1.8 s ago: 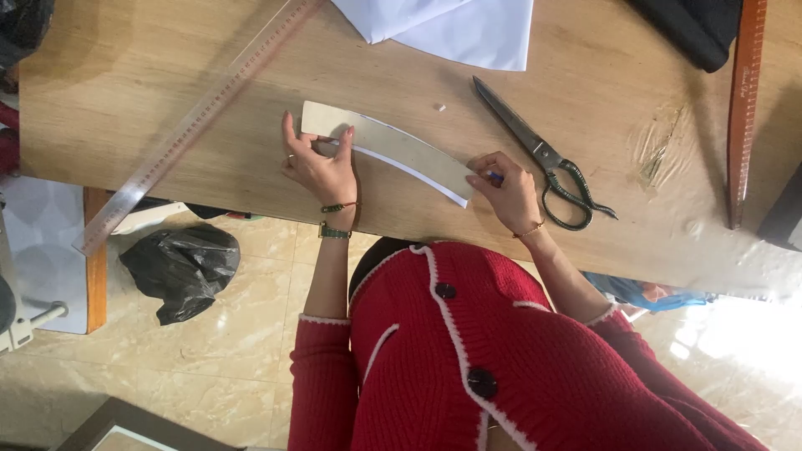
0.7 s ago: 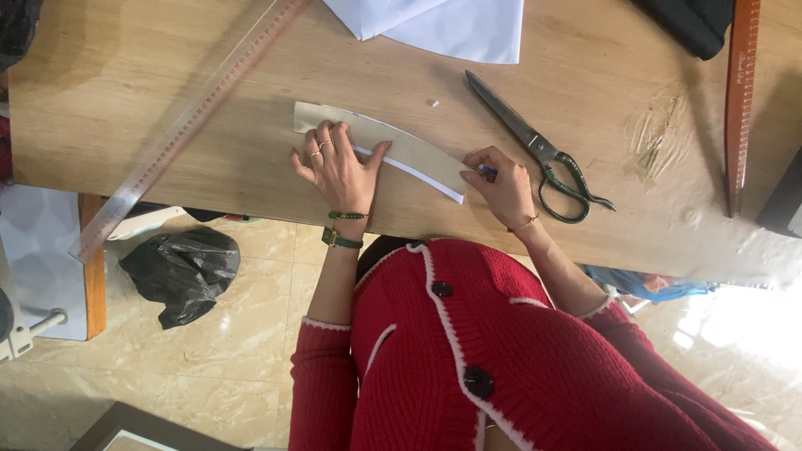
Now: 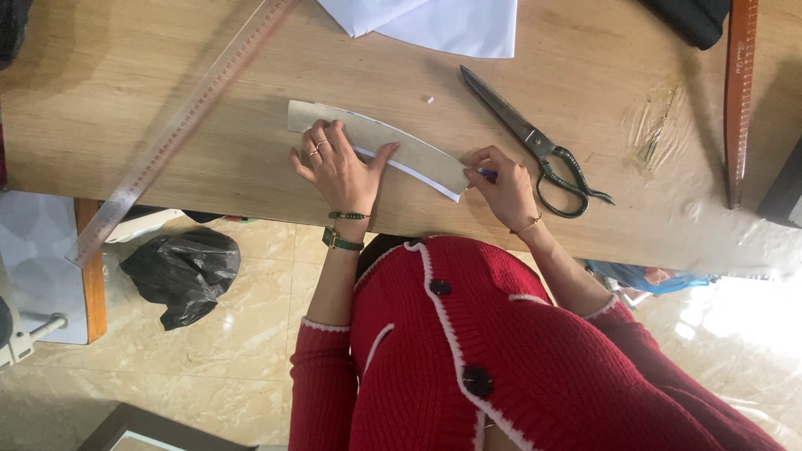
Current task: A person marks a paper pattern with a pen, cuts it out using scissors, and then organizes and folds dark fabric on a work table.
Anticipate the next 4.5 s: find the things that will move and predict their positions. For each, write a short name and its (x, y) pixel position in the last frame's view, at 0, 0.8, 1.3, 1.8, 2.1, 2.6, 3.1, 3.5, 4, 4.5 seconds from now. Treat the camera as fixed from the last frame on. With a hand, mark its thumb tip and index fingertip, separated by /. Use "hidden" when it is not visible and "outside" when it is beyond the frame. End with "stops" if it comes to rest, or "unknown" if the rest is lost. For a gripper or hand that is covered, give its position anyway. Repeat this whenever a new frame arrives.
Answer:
left hand: (398, 145)/(342, 127) (387, 169)/(337, 127) (386, 167)/(336, 123) (377, 163)/(333, 120) (379, 165)/(333, 123) (375, 161)/(334, 122) (375, 157)/(335, 123) (375, 154)/(335, 121) (377, 153)/(335, 121) (381, 151)/(337, 119)

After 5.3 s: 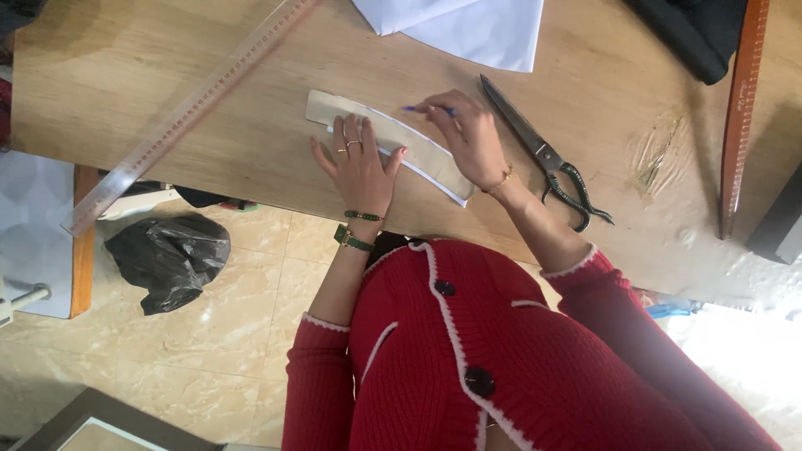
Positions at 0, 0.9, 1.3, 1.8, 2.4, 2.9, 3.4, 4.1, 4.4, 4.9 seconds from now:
blue pen: (439, 110) (386, 101) (412, 116) (401, 110) (393, 106) (410, 117) (393, 104) (397, 106) (410, 114) (435, 125)
left hand: (407, 147)/(366, 122) (402, 148)/(373, 124) (401, 145)/(373, 123) (401, 147)/(377, 125) (400, 148)/(377, 126) (400, 148)/(378, 126) (401, 150)/(379, 126) (400, 148)/(380, 127) stops
right hand: (429, 108)/(418, 108) (369, 103)/(361, 100) (401, 114)/(395, 115) (400, 111)/(387, 109) (383, 108)/(374, 106) (399, 116)/(393, 116) (375, 108)/(377, 108) (383, 110)/(377, 108) (393, 117)/(389, 116) (423, 126)/(415, 125)

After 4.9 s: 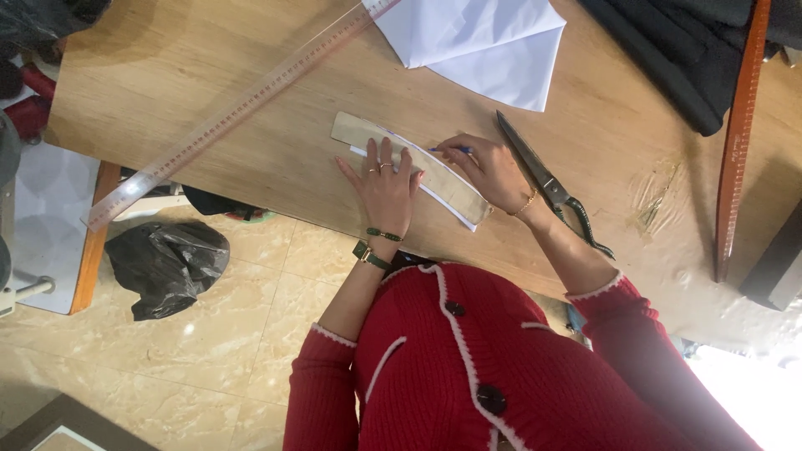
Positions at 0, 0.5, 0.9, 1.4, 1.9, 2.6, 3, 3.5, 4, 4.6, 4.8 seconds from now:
blue pen: (459, 149) (442, 127) (415, 119) (426, 113) (453, 142) (487, 167) (478, 163) (529, 183) (518, 187) (509, 213) (502, 216)
left hand: (421, 169)/(406, 152) (421, 171)/(406, 152) (422, 172)/(407, 152) (422, 170)/(409, 151) (426, 170)/(427, 164) (451, 208)/(440, 174) (449, 211)/(443, 174) (449, 205)/(444, 173) (459, 218)/(455, 178) (447, 210)/(446, 180) (442, 204)/(441, 178)
right hand: (448, 149)/(439, 148) (431, 127)/(427, 133) (404, 118)/(411, 126) (416, 117)/(413, 118) (447, 145)/(437, 141) (478, 168)/(471, 165) (468, 163)/(460, 159) (521, 182)/(510, 187) (517, 187)/(505, 183) (490, 216)/(499, 198) (475, 226)/(496, 201)

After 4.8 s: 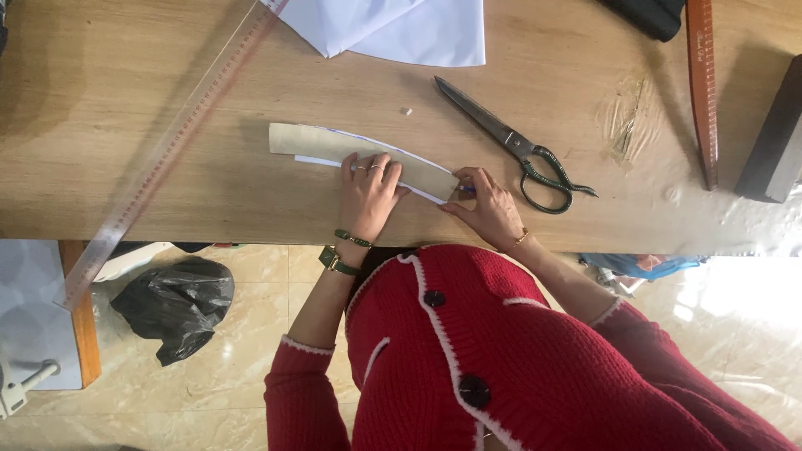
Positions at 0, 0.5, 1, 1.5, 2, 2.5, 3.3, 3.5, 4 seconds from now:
blue pen: (466, 189) (466, 187) (464, 188) (465, 188) (465, 148) (434, 151) (468, 175) (475, 180) hidden
left hand: (406, 191)/(395, 167) (405, 190)/(395, 167) (406, 189)/(396, 166) (406, 189)/(396, 167) (423, 214)/(417, 171) (424, 216)/(418, 172) (426, 215)/(421, 172) (426, 214)/(421, 172) (399, 196)/(384, 172)
right hand: (442, 207)/(457, 175) (444, 205)/(459, 177) (443, 203)/(453, 169) (445, 202)/(451, 170) (458, 147)/(446, 144) (430, 153)/(420, 149) (457, 179)/(453, 174) (466, 183)/(463, 179) (427, 195)/(430, 166)

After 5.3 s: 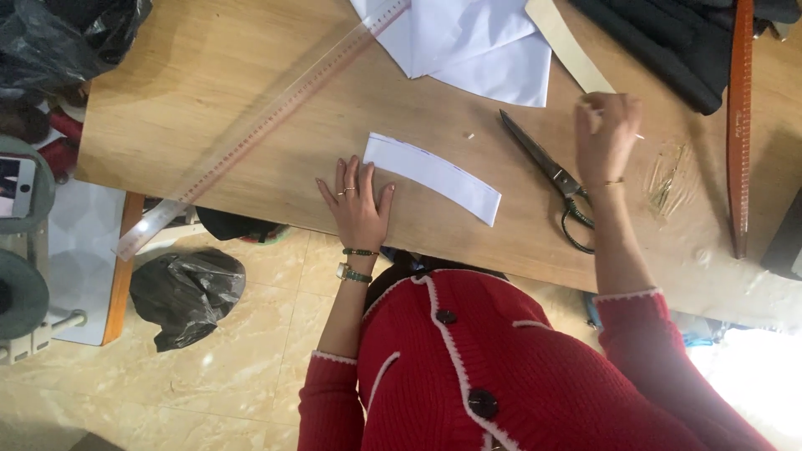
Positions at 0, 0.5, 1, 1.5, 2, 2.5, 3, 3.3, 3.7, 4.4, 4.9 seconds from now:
curved beige paper pattern: (568, 53) (581, 67) stops
blue pen: (614, 125) (520, 116) (520, 162) (509, 228) (508, 254) (531, 241) (418, 281) (334, 280) (284, 290) (183, 334) (47, 298)
left hand: (394, 184)/(372, 165) (390, 185)/(367, 167) (473, 198)/(470, 184) (475, 226)/(481, 218) (466, 250)/(467, 243) (438, 272)/(434, 256) (358, 290)/(365, 282) (275, 319)/(287, 312) (235, 310)/(250, 305) (123, 405)/(129, 384) (215, 448)/(216, 431)
right hand: (581, 105)/(585, 99) (468, 134)/(479, 130) (473, 193)/(477, 188) (489, 241)/(486, 240) (491, 274)/(481, 272) (569, 241)/(506, 233) (434, 316)/(419, 317) (294, 368)/(302, 363) (245, 343)/(254, 349) (179, 365)/(181, 355) (23, 329)/(38, 325)

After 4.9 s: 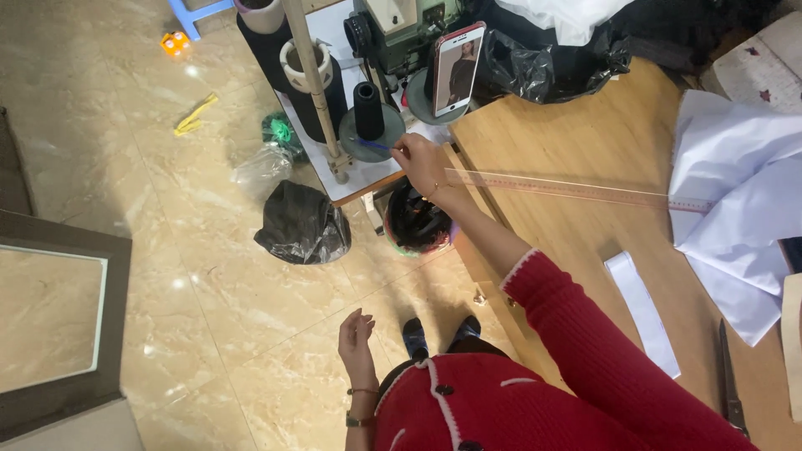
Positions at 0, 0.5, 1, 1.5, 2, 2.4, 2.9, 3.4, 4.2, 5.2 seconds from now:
blue pen: (381, 148) (371, 144) (368, 135) (368, 135) (368, 135) (368, 135) (368, 135) (368, 135) hidden hidden
large black tailor scissors: (734, 408) (734, 408) (734, 408) (734, 408) (736, 403) (732, 401) (734, 402) (733, 399) (725, 377) outside
left hand: (360, 320)/(362, 312) (380, 316)/(382, 309) (450, 308)/(450, 302) (578, 340)/(575, 331) (672, 360)/(667, 334) (652, 321)/(644, 293) (655, 305)/(640, 276) (650, 301)/(639, 279) (679, 357)/(668, 316) (654, 369)/(656, 355)
right hand: (390, 149)/(395, 154) (386, 150)/(389, 144) (512, 228)/(513, 224) (746, 398)/(755, 396) (747, 450)/(781, 433) (740, 445)/(769, 424) (741, 447)/(773, 424) (742, 445)/(770, 421) (732, 427)/(766, 415) outside

